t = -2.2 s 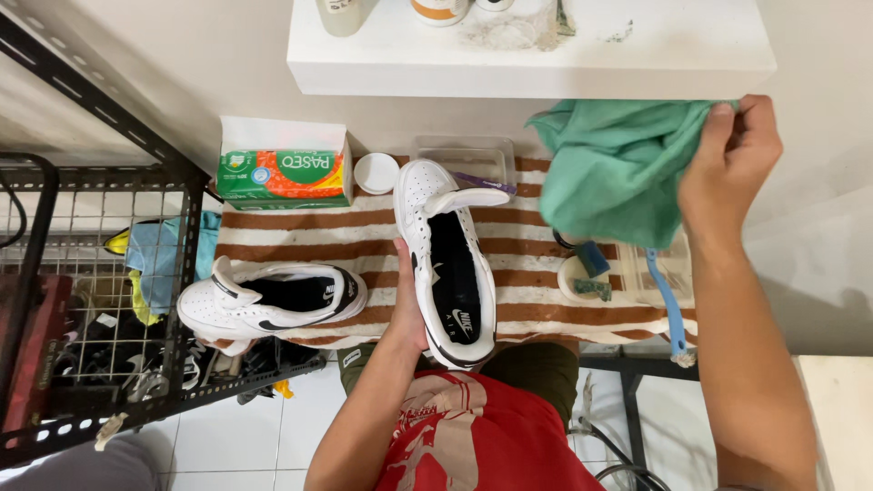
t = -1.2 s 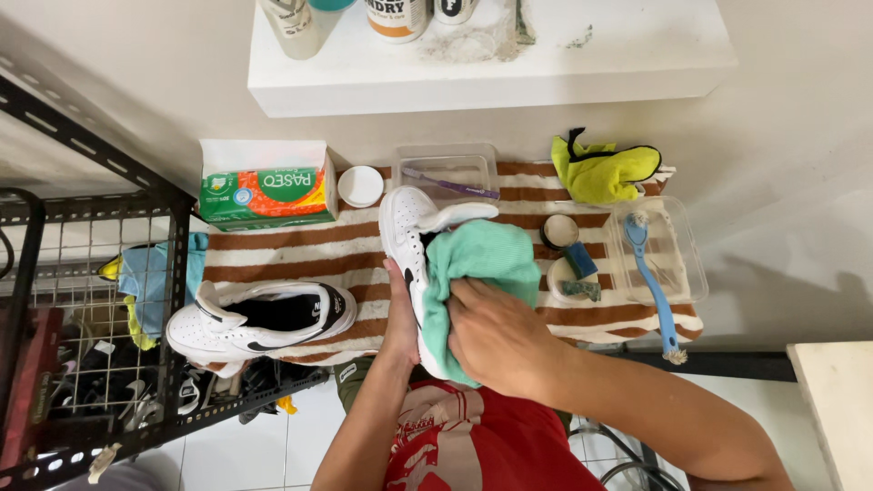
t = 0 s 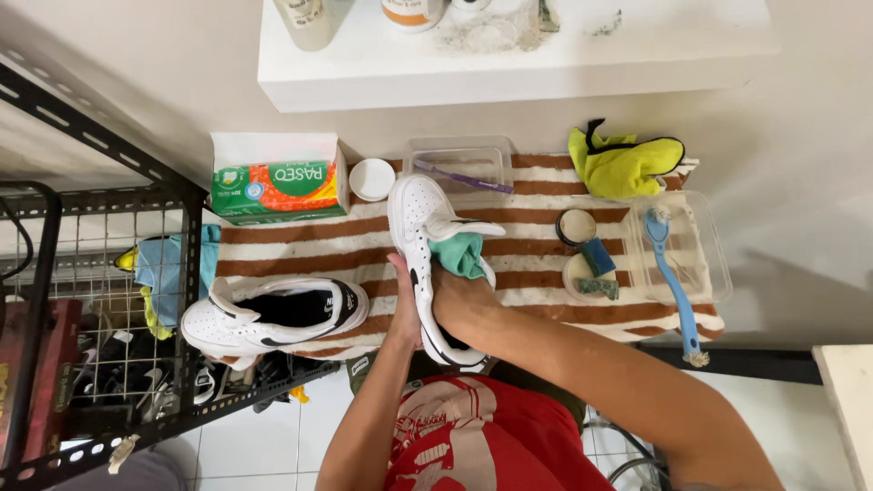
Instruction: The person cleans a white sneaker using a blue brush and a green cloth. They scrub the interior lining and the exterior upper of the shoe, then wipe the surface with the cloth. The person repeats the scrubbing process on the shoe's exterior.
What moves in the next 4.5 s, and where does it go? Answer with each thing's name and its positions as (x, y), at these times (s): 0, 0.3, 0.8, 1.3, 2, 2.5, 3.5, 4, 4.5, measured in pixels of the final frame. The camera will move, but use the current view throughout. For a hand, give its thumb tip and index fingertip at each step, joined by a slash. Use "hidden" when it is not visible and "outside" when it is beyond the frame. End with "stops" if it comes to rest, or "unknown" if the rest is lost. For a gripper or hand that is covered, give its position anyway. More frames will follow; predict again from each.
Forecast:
white sneaker with black swoosh: (426, 265) (421, 266) (438, 273) (431, 265) (440, 274) (470, 274) (493, 247) (500, 257) (501, 241)
green cloth: (460, 255) (453, 262) (493, 315) (477, 282) (467, 291) (479, 325) (507, 269) (491, 301) (524, 277)
left hand: (395, 244)/(432, 244) (386, 253)/(425, 247) (399, 271)/(437, 265) (385, 251)/(424, 255) (407, 261)/(450, 251) (430, 275)/(491, 265) (455, 236)/(516, 245) (461, 240)/(522, 243) (460, 233)/(524, 241)
right hand: (422, 286)/(427, 305) (418, 299)/(423, 307) (477, 367)/(479, 375) (453, 318)/(442, 324) (438, 309)/(440, 328) (483, 372)/(480, 385) (481, 313)/(484, 329) (500, 349)/(500, 358) (500, 320)/(485, 291)

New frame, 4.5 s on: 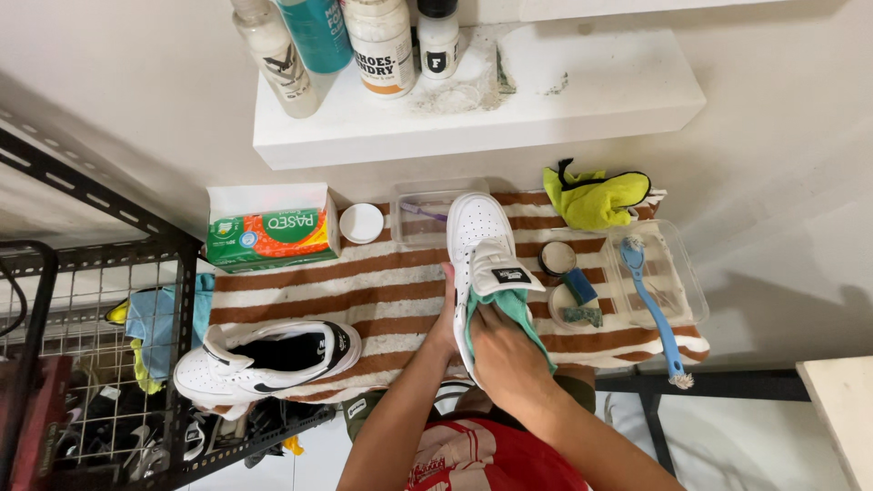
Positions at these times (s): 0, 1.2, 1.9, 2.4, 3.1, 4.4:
white sneaker with black swoosh: (484, 276) (489, 293) (456, 291) (477, 293) (480, 292) (461, 293)
green cloth: (507, 308) (495, 343) (590, 223) (569, 190) (578, 204) (578, 204)
left hand: (444, 270)/(506, 274) (448, 282)/(508, 282) (415, 274)/(479, 289) (442, 272)/(513, 282) (447, 271)/(499, 281) (431, 270)/(491, 265)
right hand: (488, 352)/(471, 325) (491, 382)/(504, 398) (681, 185)/(679, 189) (575, 214)/(583, 220) (510, 299)/(535, 245) (574, 308)/(564, 294)

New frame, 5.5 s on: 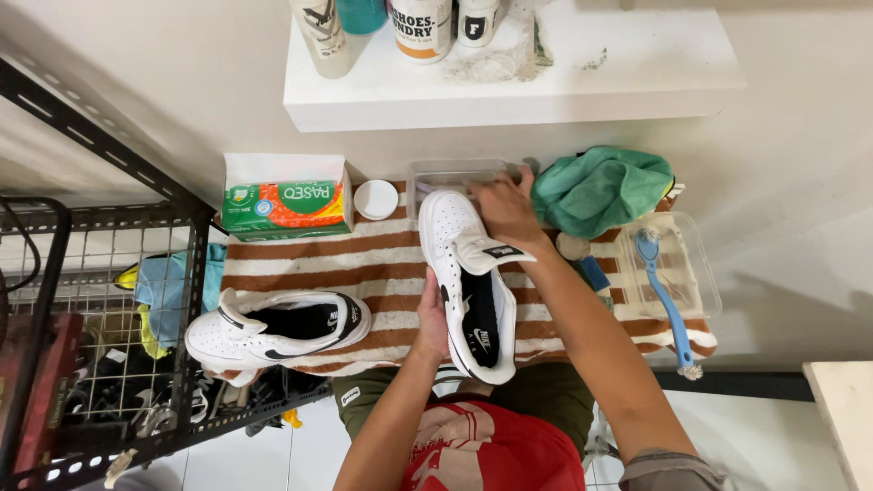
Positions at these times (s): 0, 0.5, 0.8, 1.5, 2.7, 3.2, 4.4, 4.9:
white sneaker with black swoosh: (467, 286) (444, 281) (447, 284) (449, 273) (463, 283) (455, 284) (422, 277) (448, 280)
purple toothbrush: (450, 188) (481, 182) (491, 198) (597, 224) (578, 294) (563, 288) (540, 216) (506, 196)
left hand: (430, 267)/(471, 263) (408, 282)/(453, 267) (406, 272)/(470, 259) (404, 254)/(453, 247) (433, 259)/(467, 263) (426, 260)/(464, 263) (384, 253)/(417, 247) (419, 269)/(446, 263)
right hand: (466, 209)/(474, 210) (505, 199)/(499, 193) (510, 203)/(500, 202) (619, 229)/(610, 218) (564, 293)/(575, 298) (568, 284)/(563, 283) (551, 229)/(535, 216) (527, 208)/(518, 197)

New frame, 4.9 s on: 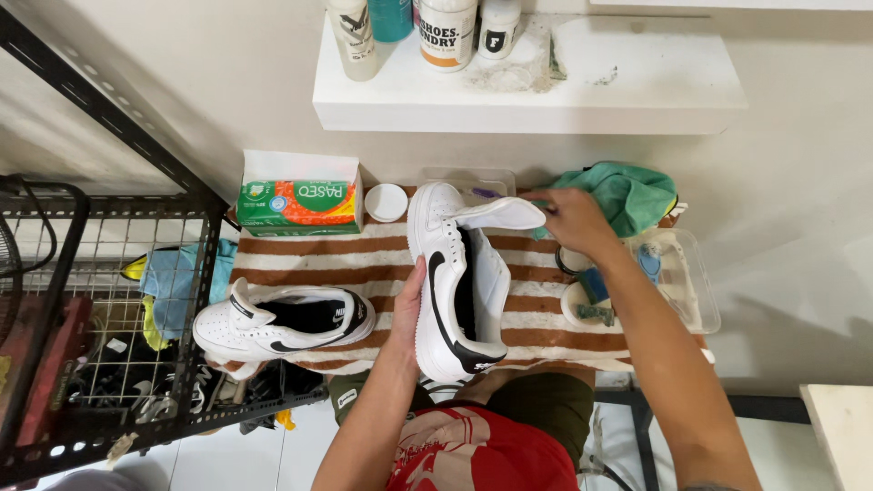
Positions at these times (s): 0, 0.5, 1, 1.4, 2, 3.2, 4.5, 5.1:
white sneaker with black swoosh: (453, 284) (455, 271) (471, 277) (468, 273) (469, 276) (456, 266) (425, 252) (441, 251)
purple toothbrush: (516, 199) (586, 266) (539, 242) (530, 312) (528, 297) (552, 259) (505, 207) (542, 211)
left hand: (425, 271)/(452, 267) (435, 253)/(467, 256) (457, 258)/(480, 260) (452, 257)/(475, 259) (457, 261)/(481, 258) (442, 250)/(460, 242) (394, 257)/(418, 250) (413, 253)/(443, 243)
right hand: (533, 218)/(525, 208) (616, 280)/(592, 266) (550, 275)/(568, 283) (545, 307)/(567, 320) (549, 305)/(554, 310) (588, 275)/(574, 271) (522, 227)/(532, 232) (567, 219)/(555, 213)

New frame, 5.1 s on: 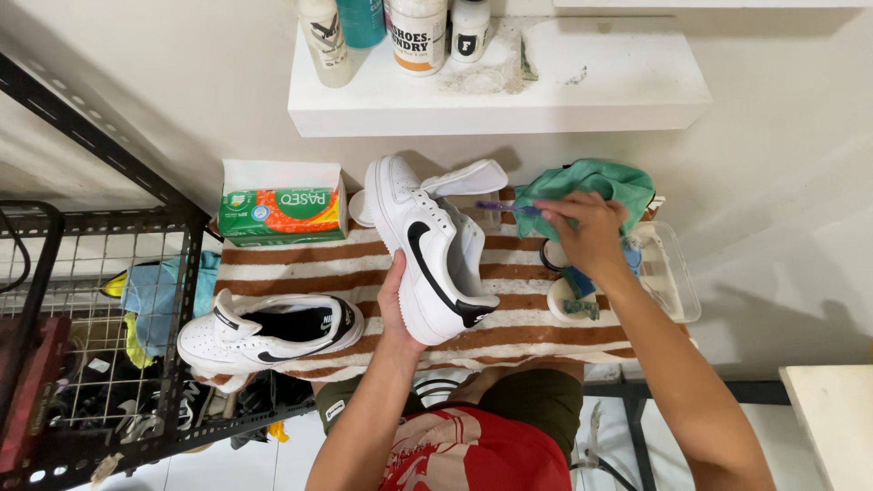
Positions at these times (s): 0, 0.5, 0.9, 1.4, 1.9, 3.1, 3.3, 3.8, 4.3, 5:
white sneaker with black swoosh: (424, 252) (430, 252) (431, 253) (439, 257) (449, 262) (455, 261) (451, 258) (438, 252) (441, 253) (409, 248)
purple toothbrush: (521, 209) (529, 252) (524, 257) (515, 260) (514, 251) (528, 235) (524, 290) (524, 301) (519, 290) (501, 202)
left hand: (396, 255)/(427, 245) (409, 260)/(414, 239) (410, 264)/(418, 243) (420, 266)/(431, 245) (428, 267)/(444, 249) (430, 264)/(444, 248) (426, 261)/(436, 242) (405, 261)/(429, 246) (410, 262)/(436, 249) (378, 253)/(396, 235)
right hand: (546, 216)/(534, 211) (551, 252)/(554, 258) (544, 255)/(559, 267) (526, 262)/(533, 259) (513, 251)/(527, 257) (535, 242)/(552, 240) (529, 293)/(547, 296) (539, 302)/(544, 299) (540, 292)/(546, 285) (516, 213)/(511, 210)

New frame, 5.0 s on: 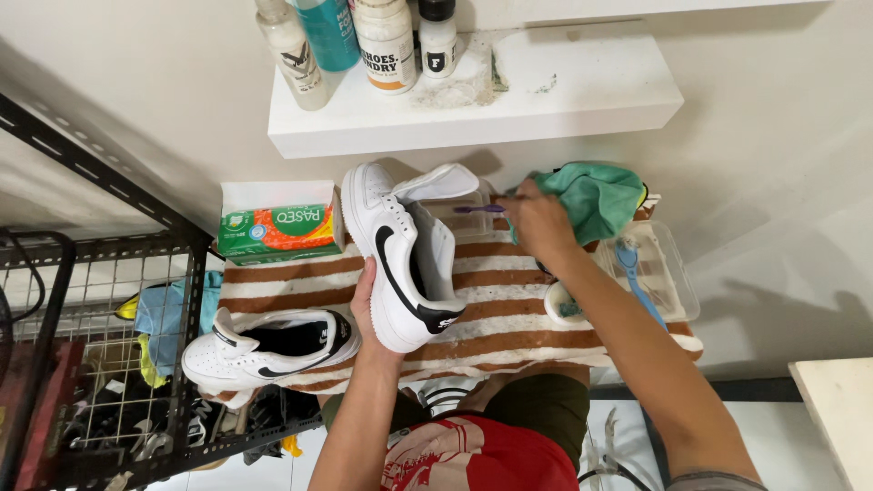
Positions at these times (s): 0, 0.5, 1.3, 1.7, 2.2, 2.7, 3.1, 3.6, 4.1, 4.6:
white sneaker with black swoosh: (400, 259) (398, 255) (420, 256) (418, 255) (424, 257) (418, 256) (427, 255) (438, 260) (423, 257) (418, 261)
purple toothbrush: (491, 209) (499, 206) (510, 264) (514, 263) (534, 228) (546, 231) (508, 285) (509, 287) (524, 260) (520, 257)
left hand: (369, 265)/(387, 247) (367, 265)/(389, 248) (388, 261)/(388, 239) (393, 268)/(406, 247) (392, 270)/(413, 252) (385, 267)/(409, 248) (398, 264)/(410, 241) (408, 270)/(413, 243) (393, 274)/(412, 253) (390, 272)/(409, 249)
right hand: (506, 219)/(502, 217) (516, 221)/(508, 211) (529, 266)/(526, 271) (537, 257)/(529, 263) (563, 224)/(553, 226) (579, 232)/(571, 233) (525, 284)/(531, 291) (523, 285)/(537, 296) (553, 257)/(549, 261) (548, 254)/(542, 260)

